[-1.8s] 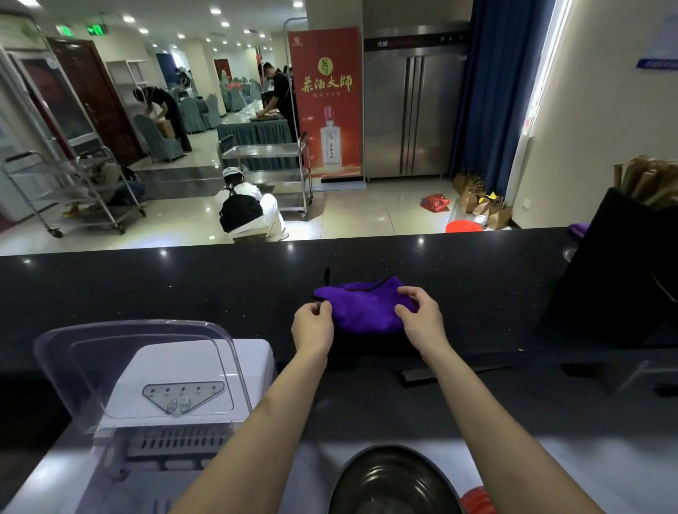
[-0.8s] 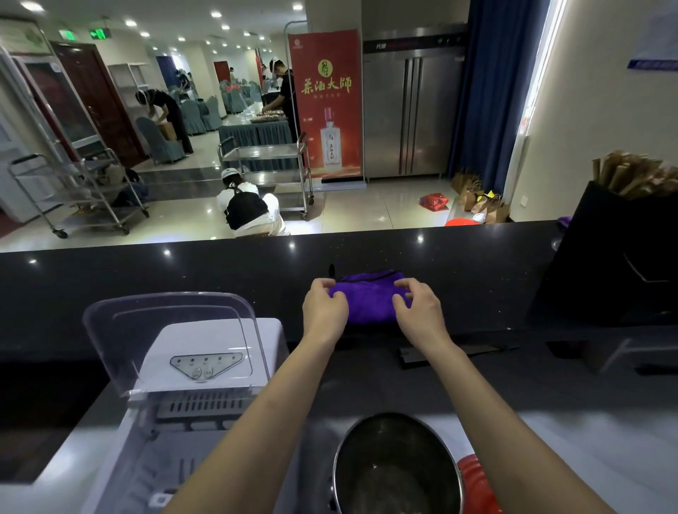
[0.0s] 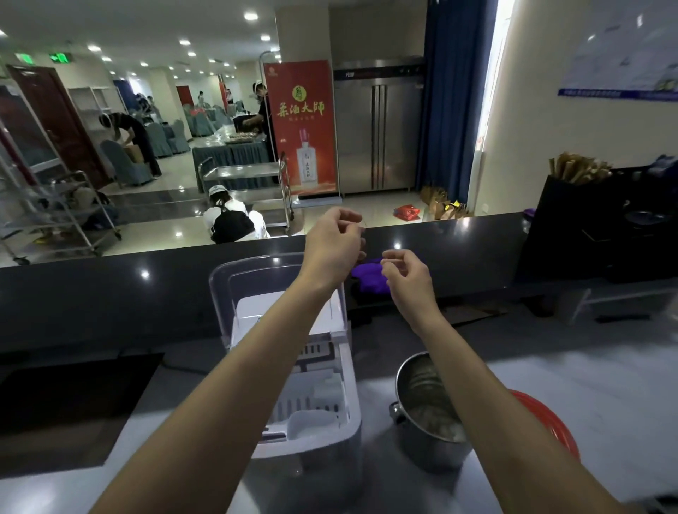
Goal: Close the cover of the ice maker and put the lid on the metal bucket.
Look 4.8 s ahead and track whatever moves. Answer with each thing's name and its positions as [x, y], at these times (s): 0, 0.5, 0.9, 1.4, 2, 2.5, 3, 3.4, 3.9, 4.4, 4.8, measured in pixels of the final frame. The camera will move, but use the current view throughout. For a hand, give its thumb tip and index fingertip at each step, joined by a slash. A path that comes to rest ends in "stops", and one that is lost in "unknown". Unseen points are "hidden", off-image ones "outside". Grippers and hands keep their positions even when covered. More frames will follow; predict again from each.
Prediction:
clear ice maker cover: [270, 297] [270, 297] [285, 299] [285, 345] [292, 396] [292, 395] [286, 392] stops
red bucket lid: [546, 426] [546, 426] [546, 426] [546, 426] [546, 426] [546, 426] [546, 426] [546, 426] [546, 426] [522, 435] [523, 434]
left hand: [349, 225]/[357, 221] [239, 245]/[250, 238] [225, 271]/[229, 263] [216, 365]/[224, 345] [237, 454]/[240, 425] [242, 444]/[251, 433] [338, 395]/[348, 388] [434, 378]/[440, 373] [423, 396]/[420, 383] [412, 395]/[394, 376] [405, 387]/[389, 375]
right hand: [388, 263]/[384, 254] [343, 265]/[341, 253] [340, 273]/[339, 265] [330, 349]/[351, 339] [342, 430]/[353, 412] [350, 434]/[351, 418] [413, 392]/[411, 377] [491, 369]/[485, 360] [524, 399]/[516, 393] [520, 435]/[518, 426] [523, 429]/[522, 423]

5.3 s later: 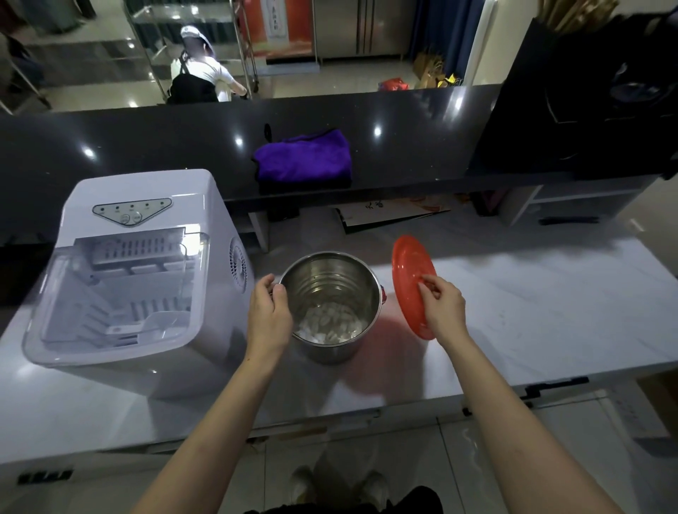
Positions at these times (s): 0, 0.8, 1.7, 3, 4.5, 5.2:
metal bucket: [329, 304] [327, 350] [329, 353] [522, 368] [666, 317] [658, 316]
red bucket lid: [415, 287] [332, 294] [329, 296] [594, 326] outside outside
left hand: [275, 285]/[270, 275] [272, 286]/[278, 291] [282, 298]/[283, 300] [559, 295]/[532, 281] outside/[674, 248] outside/[657, 235]
right hand: [421, 284]/[419, 277] [333, 290]/[334, 275] [377, 279]/[374, 279] outside/[646, 348] outside outside

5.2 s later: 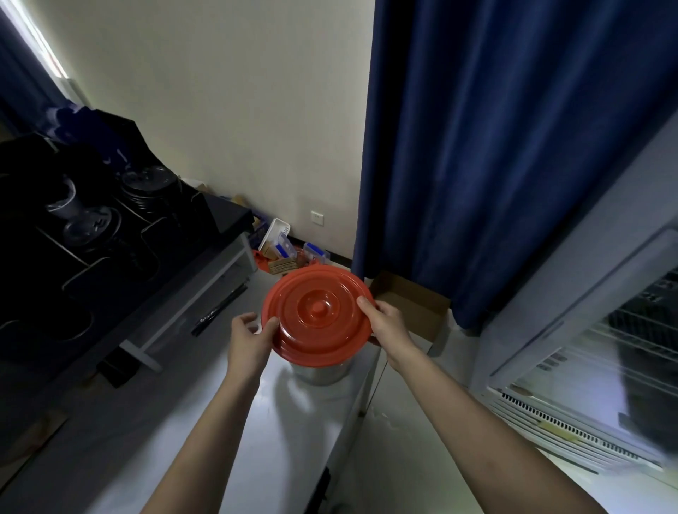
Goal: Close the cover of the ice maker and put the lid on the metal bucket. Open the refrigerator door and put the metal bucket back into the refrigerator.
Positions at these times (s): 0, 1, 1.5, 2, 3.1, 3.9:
metal bucket: [320, 371] [317, 345] stops
red bucket lid: [319, 314] [336, 307] stops
glass refrigerator door: [604, 366] [604, 366] [604, 366] outside outside outside
left hand: [277, 317]/[256, 315] [503, 287]/[503, 278] [642, 313]/[647, 306] outside/[671, 256] outside outside
right hand: [358, 296]/[356, 300] [593, 312]/[591, 303] outside outside outside outside

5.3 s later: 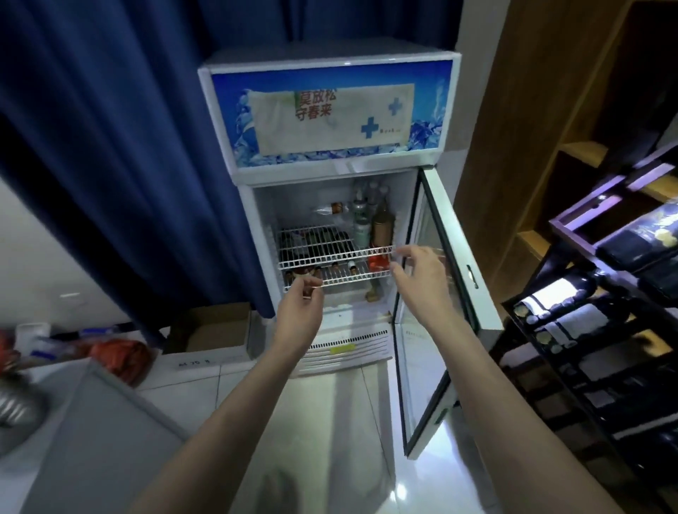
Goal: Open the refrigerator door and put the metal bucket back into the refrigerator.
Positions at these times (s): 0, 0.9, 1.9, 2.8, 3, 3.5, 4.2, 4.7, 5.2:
metal bucket: [16, 411] [16, 411] [40, 430] [100, 379] [145, 354] [238, 320] [315, 284] [323, 255] [324, 240]
red bucket lid: [4, 350] [4, 350] outside [48, 327] [107, 303] [224, 273] [311, 243] [319, 220] [321, 208]
left hand: [318, 288]/[323, 283] outside outside outside [28, 325]/[42, 327] [166, 272]/[177, 278] [274, 242]/[281, 250] [290, 226]/[292, 228] [295, 212]/[296, 216]
right hand: [391, 263]/[394, 251] [38, 300]/[36, 292] outside [69, 304]/[86, 310] [124, 287]/[139, 292] [249, 261]/[254, 268] [341, 238]/[339, 244] [346, 214]/[346, 221] [345, 201]/[353, 209]

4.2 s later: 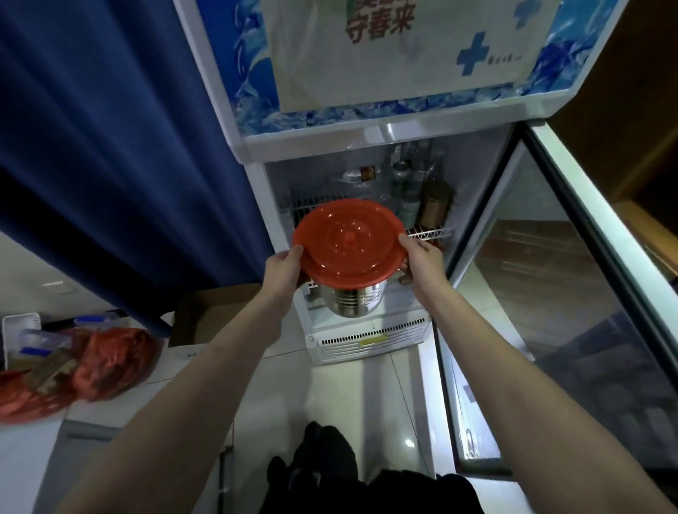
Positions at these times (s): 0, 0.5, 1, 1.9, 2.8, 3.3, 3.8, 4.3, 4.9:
metal bucket: [352, 291] [359, 247] [358, 226] [355, 216] stops
red bucket lid: [350, 242] [356, 205] [355, 184] [354, 180] stops
glass refrigerator door: [567, 313] [567, 313] [567, 313] [567, 313] [567, 313] [567, 313] [567, 313] [567, 313] [517, 320]
left hand: [299, 248]/[309, 259] [316, 215]/[319, 219] [320, 192]/[320, 196] [322, 184]/[320, 186] [322, 184]/[329, 191] [328, 207]/[327, 222] [325, 238]/[325, 243] [347, 294]/[354, 295] [472, 309]/[485, 321]
right hand: [398, 238]/[394, 245] [397, 194]/[398, 206] [392, 172]/[399, 182] [389, 171]/[390, 175] [392, 172]/[391, 178] [399, 210]/[394, 209] [412, 240]/[405, 244] [524, 286]/[518, 291] outside

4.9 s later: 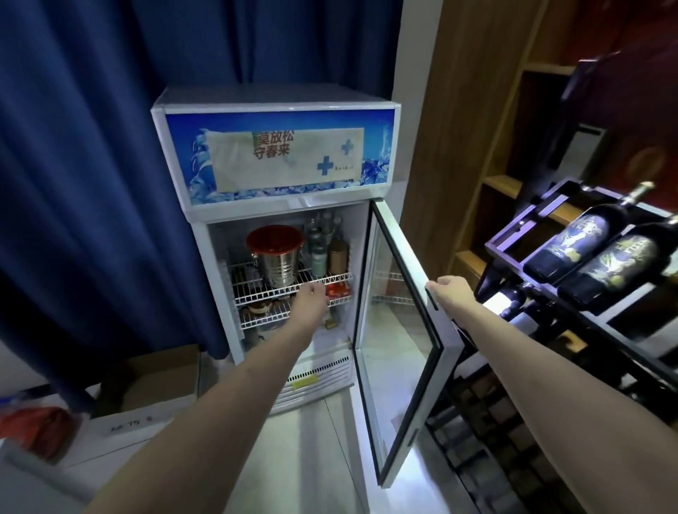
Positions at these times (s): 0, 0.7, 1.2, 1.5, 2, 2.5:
glass refrigerator door: [400, 334] [343, 326] [317, 314] [310, 305] [314, 291] [316, 290]
left hand: [319, 285]/[327, 292] [299, 287]/[298, 295] [235, 281]/[227, 291] [204, 260]/[208, 278] [204, 236]/[212, 240] [202, 238]/[208, 239]
right hand: [431, 288]/[436, 300] [346, 286]/[350, 292] [280, 263]/[284, 269] [256, 245]/[265, 253] [247, 236]/[251, 238] [251, 235]/[253, 238]

